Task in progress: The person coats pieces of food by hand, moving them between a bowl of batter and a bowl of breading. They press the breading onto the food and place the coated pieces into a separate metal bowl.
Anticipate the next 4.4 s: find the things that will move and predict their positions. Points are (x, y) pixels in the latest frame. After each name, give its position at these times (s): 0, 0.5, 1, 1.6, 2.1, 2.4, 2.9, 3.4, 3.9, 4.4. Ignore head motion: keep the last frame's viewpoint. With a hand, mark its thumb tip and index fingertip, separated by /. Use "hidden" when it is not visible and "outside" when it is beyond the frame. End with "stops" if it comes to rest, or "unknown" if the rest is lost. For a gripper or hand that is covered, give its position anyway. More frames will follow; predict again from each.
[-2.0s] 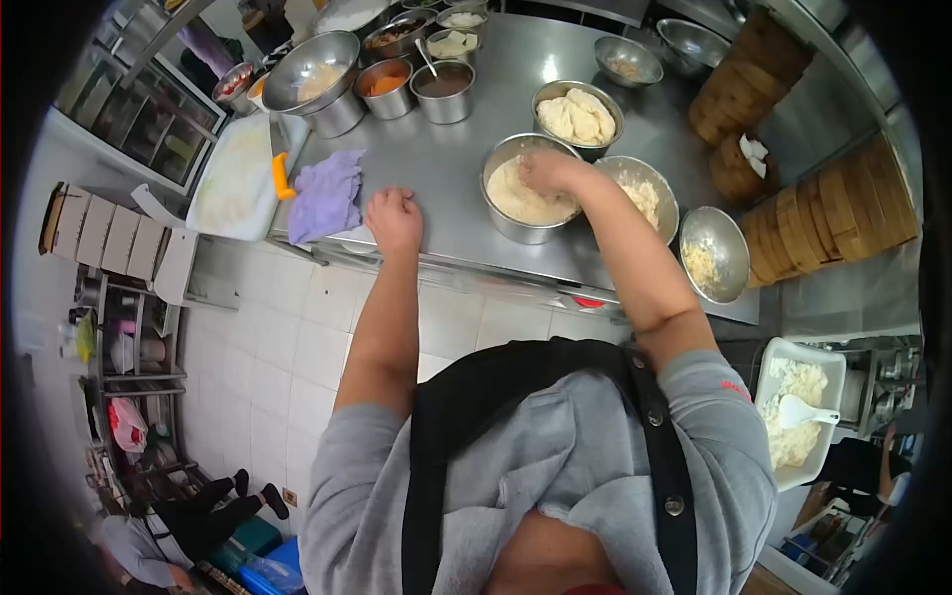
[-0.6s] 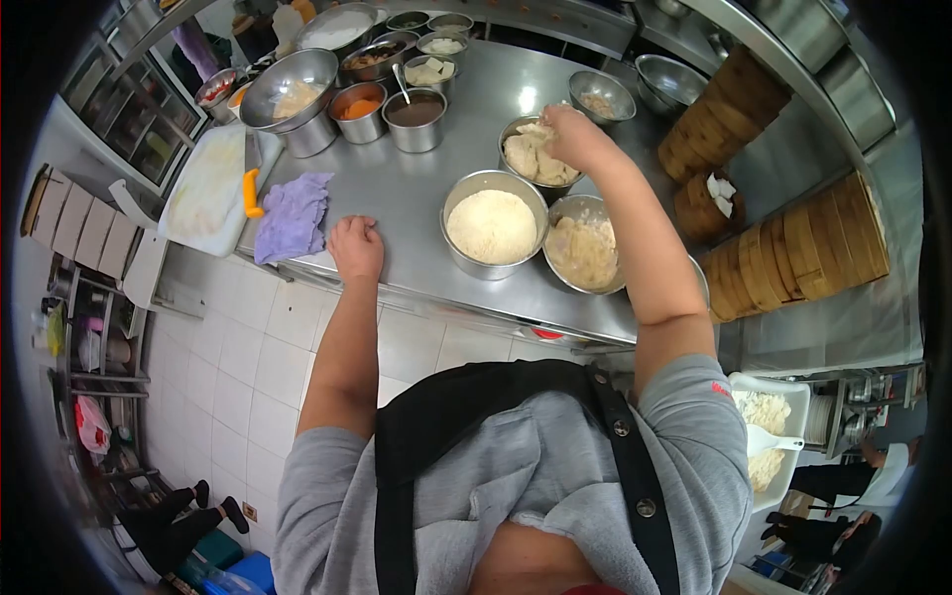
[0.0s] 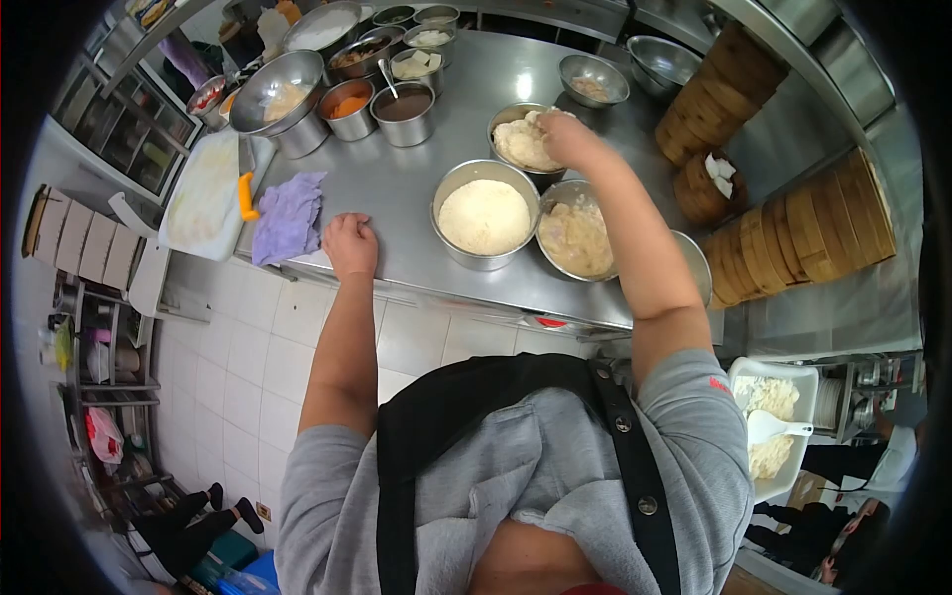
pale coated meat strip: hidden hidden hidden hidden hidden (579, 217) (575, 226) (570, 233) (569, 238) (564, 229)
right hand: (551, 135)/(535, 123) (542, 138)/(528, 131) (593, 199)/(579, 184) (565, 242)/(554, 208) (568, 227)/(559, 201) (578, 215)/(574, 192) (578, 227)/(578, 206) (566, 234)/(567, 229) (575, 247)/(558, 232) (570, 244)/(556, 220)

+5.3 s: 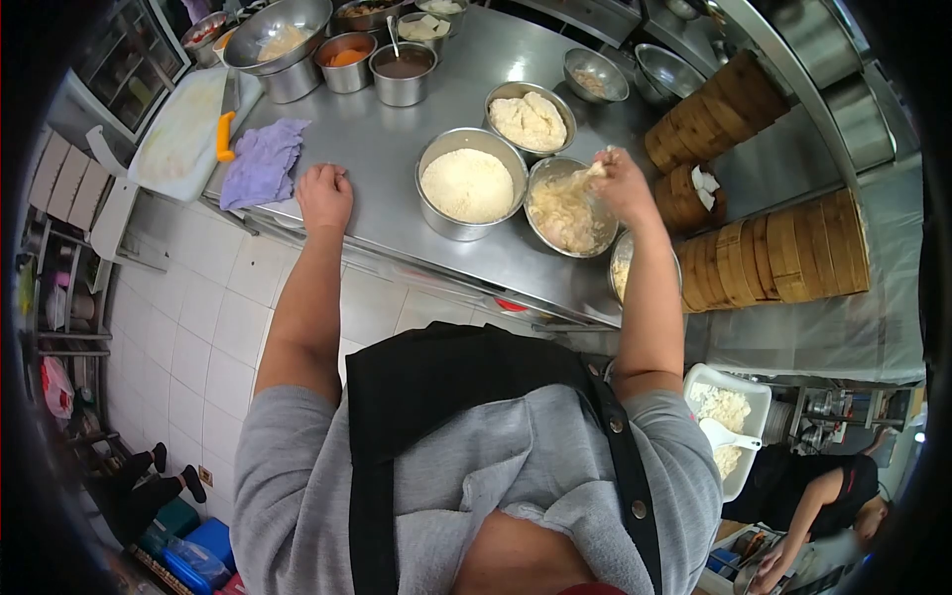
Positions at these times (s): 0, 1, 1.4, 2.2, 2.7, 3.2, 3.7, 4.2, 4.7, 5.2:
pale coated meat strip: (577, 183) (449, 186) (449, 186) (451, 184) (457, 187) (444, 185) (456, 189) (457, 194) (454, 193) (451, 179)
right hand: (590, 182)/(595, 160) (490, 153)/(478, 139) (467, 168)/(463, 161) (482, 175)/(474, 157) (471, 168)/(467, 155) (466, 155)/(455, 149) (448, 166)/(452, 163) (450, 189)/(471, 173) (441, 195)/(460, 170) (464, 173)/(457, 155)

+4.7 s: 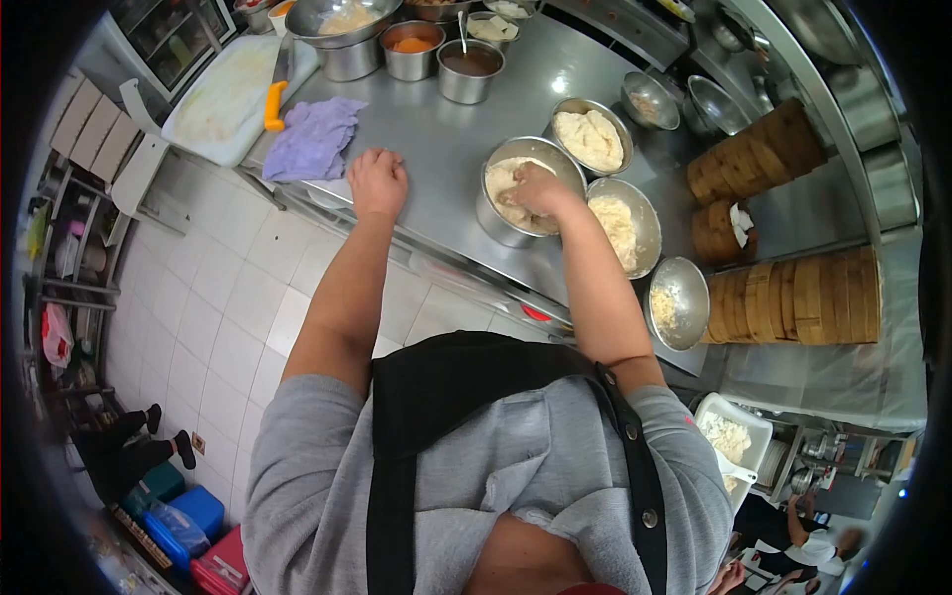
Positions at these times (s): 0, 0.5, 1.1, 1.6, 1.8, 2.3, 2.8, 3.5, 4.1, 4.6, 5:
right hand: (500, 199)/(519, 177) (528, 181)/(523, 162) (514, 174)/(512, 163) (521, 182)/(518, 178) (522, 177)/(519, 179) (508, 213)/(524, 172) (529, 181)/(532, 165) (523, 182)/(522, 181) (527, 193)/(522, 184) (520, 206)/(530, 179) (532, 176)/(534, 159)

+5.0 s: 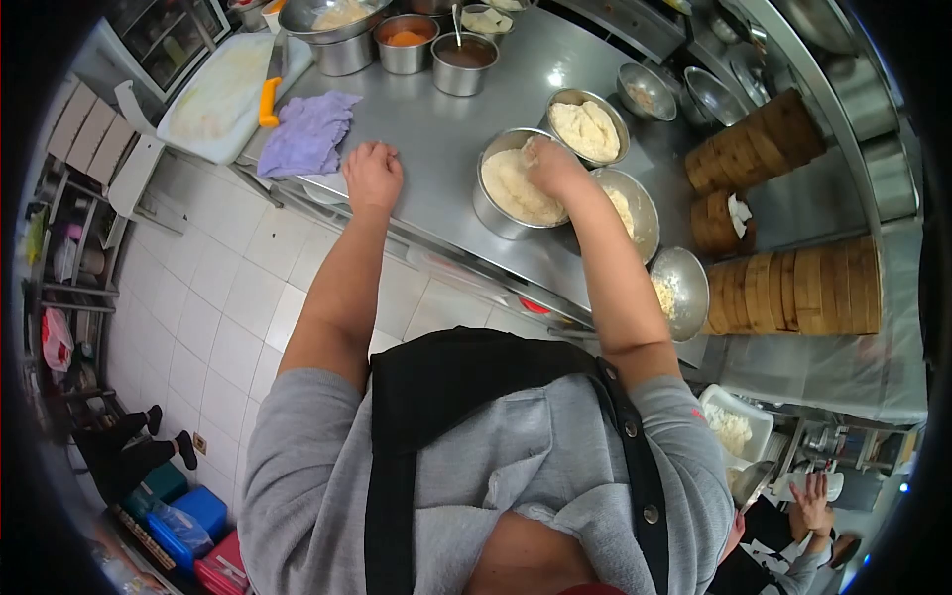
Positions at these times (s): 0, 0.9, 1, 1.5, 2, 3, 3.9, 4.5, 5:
right hand: (528, 167)/(530, 150) (517, 175)/(512, 173) (518, 175)/(515, 174) (519, 197)/(527, 169) (526, 181)/(531, 160) (515, 173)/(509, 165) (524, 186)/(529, 165) (520, 180)/(512, 177) (518, 183)/(515, 156)

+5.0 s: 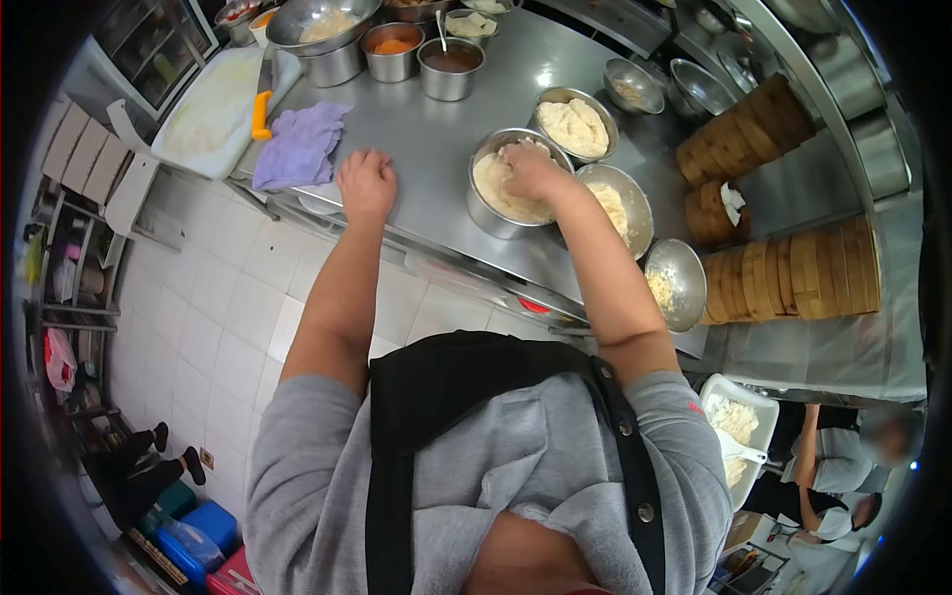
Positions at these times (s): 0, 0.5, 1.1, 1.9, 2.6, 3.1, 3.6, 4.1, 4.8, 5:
pale coated meat strip: (509, 180) (515, 175) (563, 124) (562, 107) stops
right hand: (509, 184)/(505, 157) (519, 185)/(513, 159) (576, 111)/(579, 94) (585, 93)/(596, 87) (576, 108)/(586, 96) (573, 109)/(573, 93) (637, 206)/(635, 192) (603, 240)/(587, 214) (600, 223)/(588, 200) (600, 218)/(590, 197)

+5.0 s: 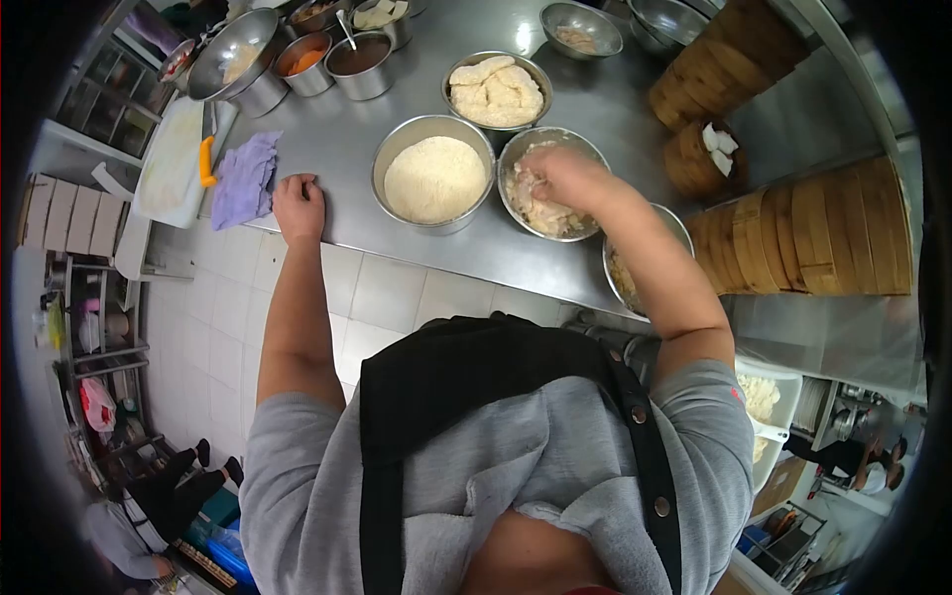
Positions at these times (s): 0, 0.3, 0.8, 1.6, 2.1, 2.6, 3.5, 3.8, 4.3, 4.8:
pale battered meat piece: (531, 186) (548, 171) (562, 151) (567, 171) (557, 184) (565, 169) (414, 171) (423, 172) (416, 178) (408, 192)
right hand: (539, 194)/(525, 172) (559, 178)/(549, 153) (578, 128)/(585, 126) (585, 163)/(588, 160) (581, 172)/(575, 163) (576, 165)/(573, 143) (428, 175)/(423, 159) (438, 161)/(428, 153) (425, 182)/(406, 169) (424, 205)/(396, 194)

